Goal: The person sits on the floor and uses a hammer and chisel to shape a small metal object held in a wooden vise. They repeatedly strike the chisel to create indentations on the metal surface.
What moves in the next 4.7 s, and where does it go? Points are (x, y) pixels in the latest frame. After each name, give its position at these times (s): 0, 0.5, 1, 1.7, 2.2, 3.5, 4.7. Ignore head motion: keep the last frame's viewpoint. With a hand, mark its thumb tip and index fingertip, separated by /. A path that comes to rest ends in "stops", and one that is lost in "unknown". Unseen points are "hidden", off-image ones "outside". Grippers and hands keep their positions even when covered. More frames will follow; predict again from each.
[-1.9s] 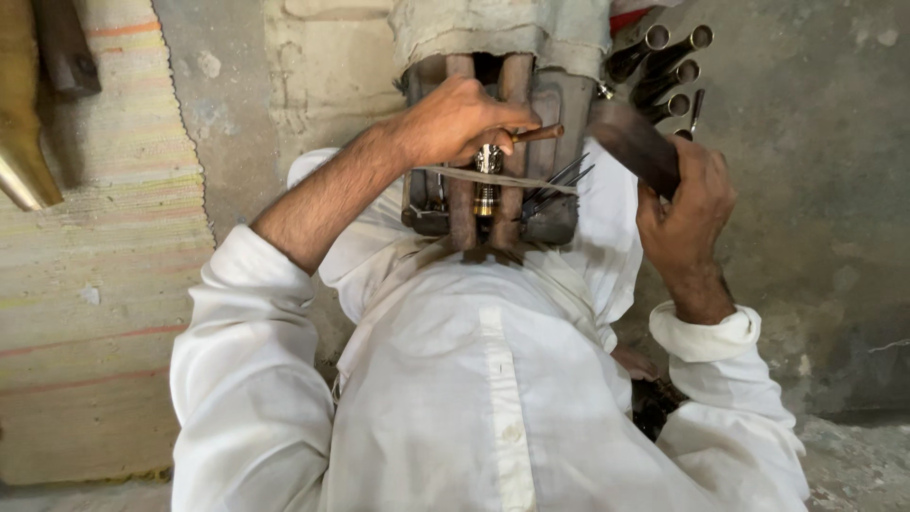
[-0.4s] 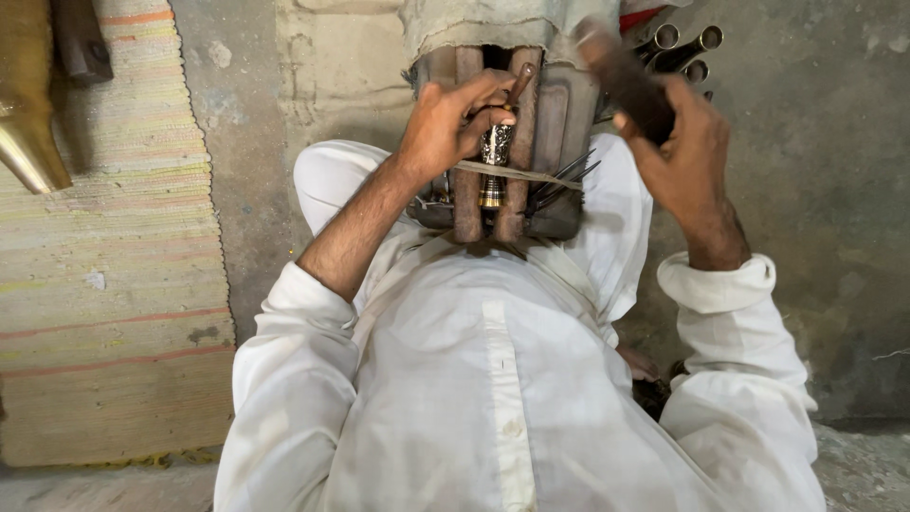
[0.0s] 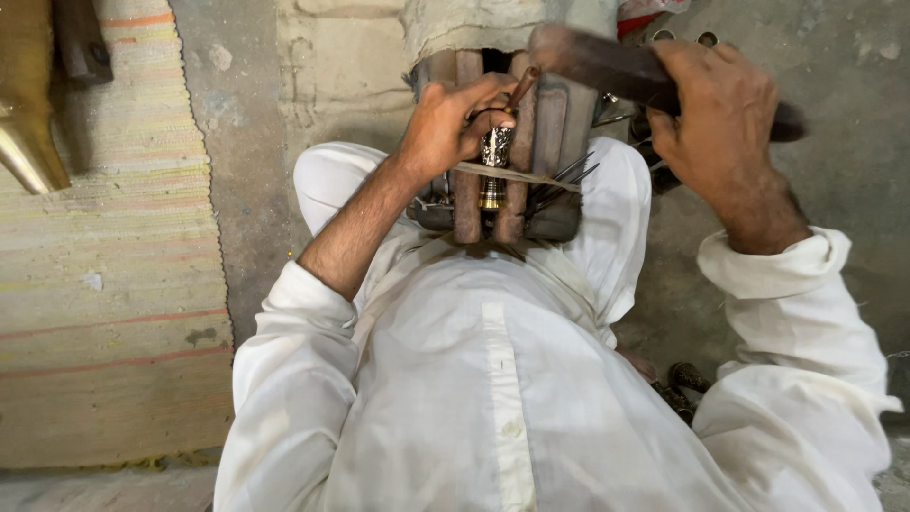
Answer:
dark wooden mallet stick: (668, 82) (680, 86) (677, 78) (684, 67) (510, 88) (645, 66) (659, 61)
small rusty chisel: (520, 91) (523, 97) (526, 100) (523, 86) (428, 88) (505, 90) (515, 93)
left hand: (513, 118)/(518, 82) (512, 120)/(523, 82) (502, 117)/(525, 87) (519, 118)/(522, 76) (457, 110)/(443, 78) (503, 123)/(495, 86) (509, 124)/(505, 85)
right hand: (659, 97)/(656, 53) (668, 98)/(672, 63) (674, 101)/(682, 71) (678, 91)/(681, 44) (465, 118)/(498, 88) (639, 77)/(646, 70) (643, 81)/(645, 41)

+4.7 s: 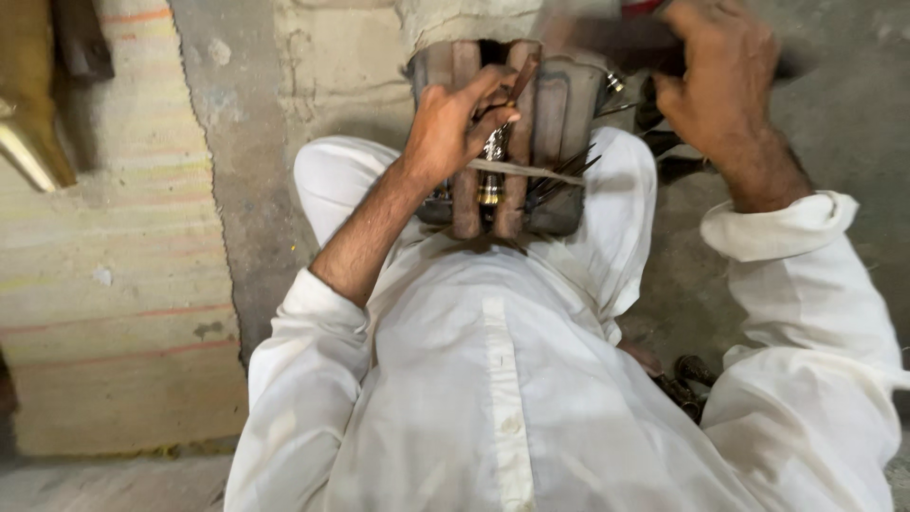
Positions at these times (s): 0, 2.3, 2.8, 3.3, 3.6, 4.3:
dark wooden mallet stick: (671, 46) (653, 6) (644, 22) (627, 17) (586, 53) (539, 74)
small rusty chisel: (522, 81) (502, 94) (505, 96) (494, 94) (427, 90) (444, 115)
left hand: (516, 112)/(512, 73) (508, 118)/(494, 77) (508, 123)/(496, 83) (508, 110)/(492, 79) (457, 105)/(435, 78) (467, 137)/(456, 110)
right hand: (654, 66)/(657, 24) (617, 21)/(640, 6) (656, 43)/(652, 14) (635, 29)/(628, 12) (540, 86)/(570, 57) (479, 105)/(483, 73)

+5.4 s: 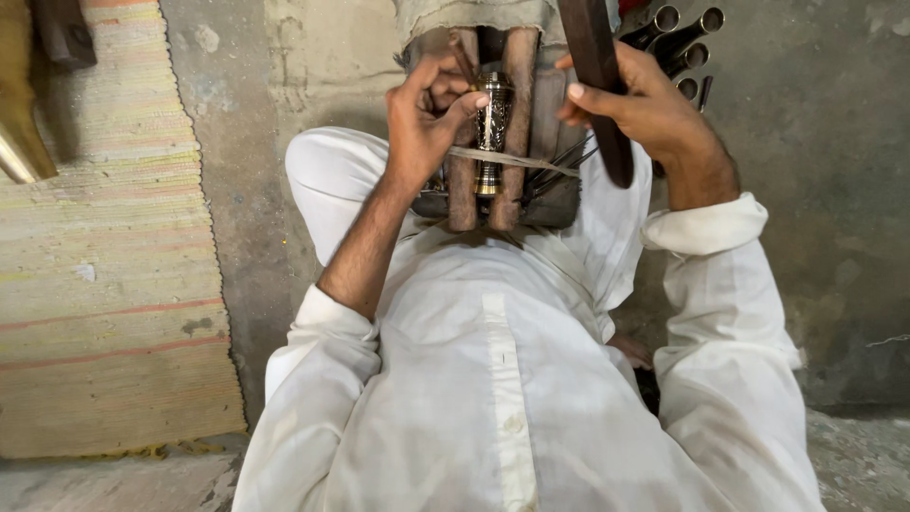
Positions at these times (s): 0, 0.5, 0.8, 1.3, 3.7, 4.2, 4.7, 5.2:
dark wooden mallet stick: (597, 71) (659, 31) (679, 38) (692, 27) outside outside (623, 10) (651, 27)
small rusty chisel: (465, 65) (507, 75) (512, 76) (517, 75) (482, 77) (478, 80) (491, 86) (497, 94)
left hand: (489, 83)/(474, 57) (495, 95)/(507, 58) (505, 95)/(512, 58) (495, 98)/(516, 60) (503, 97)/(478, 79) (500, 97)/(474, 81) (496, 105)/(481, 82) (505, 113)/(487, 86)
right hand: (560, 88)/(552, 61) (634, 58)/(651, 30) (667, 43)/(660, 11) (691, 48)/(678, 12) (644, 14)/outside (644, 19)/outside unknown

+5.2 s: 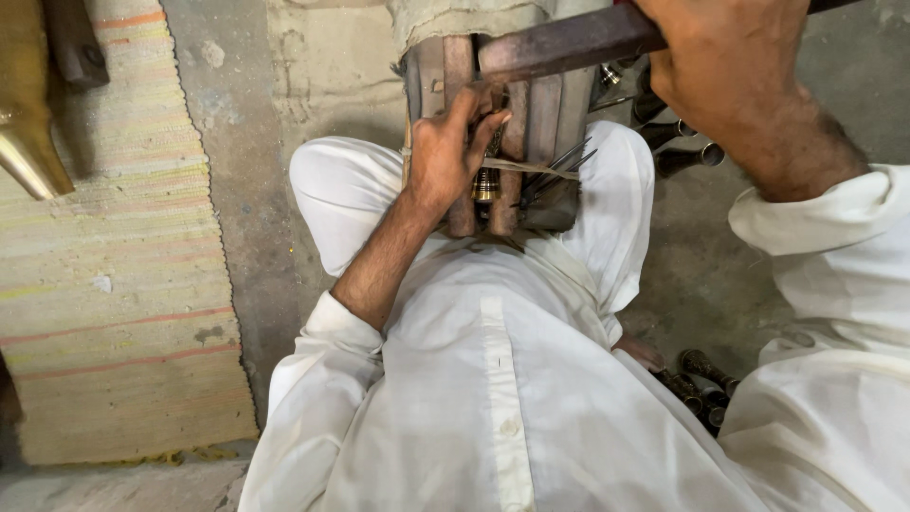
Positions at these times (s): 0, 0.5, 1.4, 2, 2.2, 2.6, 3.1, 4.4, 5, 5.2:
dark wooden mallet stick: (647, 26) (653, 17) (643, 16) (573, 59) (495, 80) (507, 59) (635, 35) (654, 42) (676, 25) (691, 53)
small rusty chisel: (496, 97) (494, 93) (496, 88) (447, 85) (432, 93) (467, 87) (498, 93) (499, 92) (497, 92) (478, 90)
left hand: (504, 115)/(485, 89) (499, 113)/(479, 92) (498, 112)/(485, 81) (466, 106)/(443, 79) (454, 114)/(436, 84) (481, 109)/(474, 74) (501, 124)/(490, 77) (499, 122)/(488, 85) (497, 125)/(486, 83) (490, 118)/(482, 83)
right hand: (681, 43)/(665, 25) (660, 58)/(653, 25) (665, 39)/(646, 13) (534, 88)/(557, 41) (446, 103)/(479, 58) (470, 94)/(497, 55) (601, 62)/(618, 28) (637, 55)/(631, 17) (642, 50)/(647, 21) (651, 78)/(650, 47)

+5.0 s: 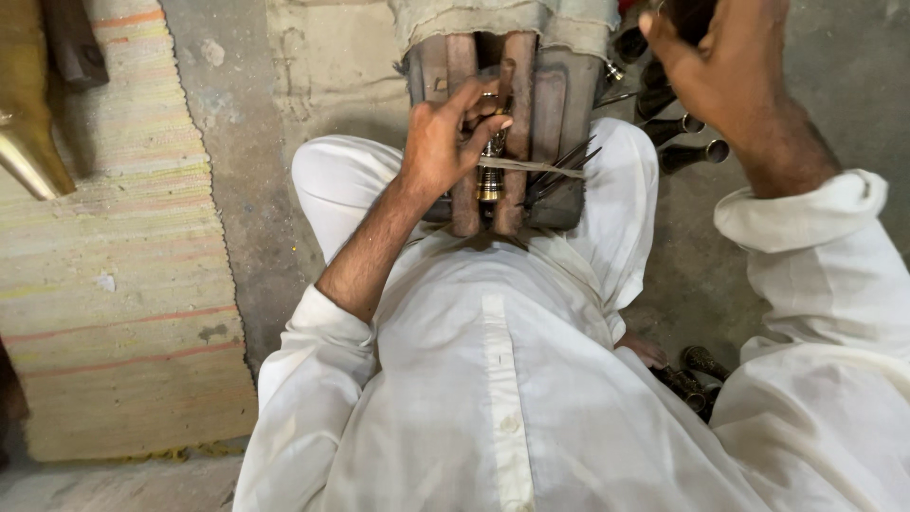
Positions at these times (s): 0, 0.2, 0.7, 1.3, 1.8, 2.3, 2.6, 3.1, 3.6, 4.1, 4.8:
dark wooden mallet stick: (690, 17) (705, 46) (650, 35) (679, 45) (675, 45) (654, 24) (672, 24) (685, 79) (515, 77) (545, 68) (641, 133)
small rusty chisel: (505, 87) (485, 84) (510, 98) (508, 100) (508, 99) (512, 101) (512, 105) (518, 111) (440, 115) (481, 90) (537, 118)
left hand: (505, 120)/(494, 77) (497, 113)/(490, 77) (504, 127)/(505, 89) (505, 128)/(500, 86) (503, 128)/(504, 84) (501, 127)/(504, 87) (499, 131)/(506, 93) (508, 131)/(517, 89) (460, 141)/(452, 108) (481, 125)/(480, 86) (513, 134)/(533, 105)
right hand: (654, 43)/(660, 12) (663, 71)/(663, 39) (642, 62)/(656, 31) (655, 45)/(653, 22) (651, 48)/(654, 24) (656, 55)/(655, 26) (672, 63)/(670, 27) (671, 85)/(673, 57) (472, 96)/(509, 72) (497, 97)/(505, 66) (631, 159)/(655, 132)

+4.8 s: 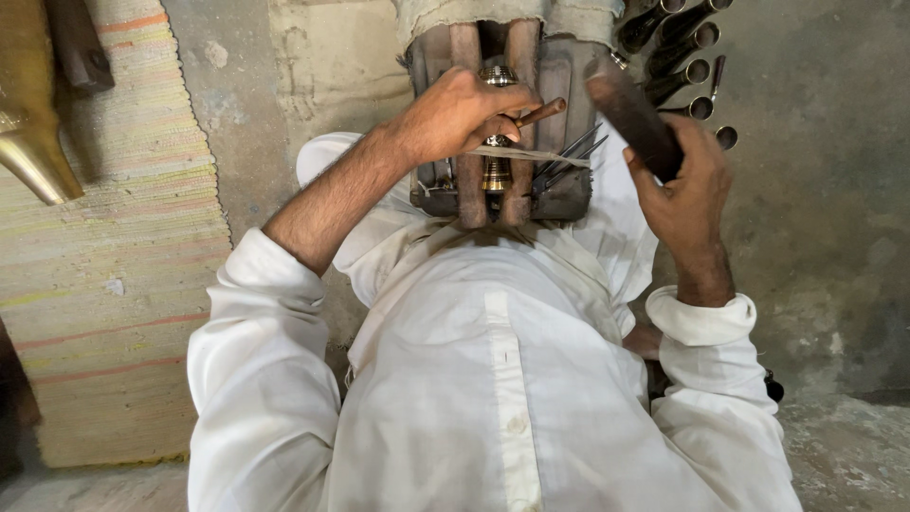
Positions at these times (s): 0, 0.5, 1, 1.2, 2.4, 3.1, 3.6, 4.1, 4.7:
dark wooden mallet stick: (643, 128) (674, 130) (675, 122) (677, 127) (685, 139) (632, 159) (676, 141) (661, 107) (528, 53)
small rusty chisel: (537, 115) (540, 114) (543, 116) (545, 116) (546, 123) (537, 118) (533, 130) (477, 67) (463, 66)
left hand: (514, 132)/(533, 102) (518, 127)/(536, 102) (523, 133)/(540, 103) (519, 131)/(542, 104) (513, 128)/(544, 110) (519, 135)/(533, 103) (502, 127)/(535, 113) (496, 89)/(486, 52) (485, 94)/(474, 59)
right hand: (634, 153)/(658, 126) (676, 145)/(675, 102) (676, 143)/(685, 108) (672, 138)/(687, 112) (683, 151)/(689, 118) (610, 191)/(610, 165) (679, 151)/(679, 108) (623, 152)/(643, 118) (487, 80)/(513, 59)

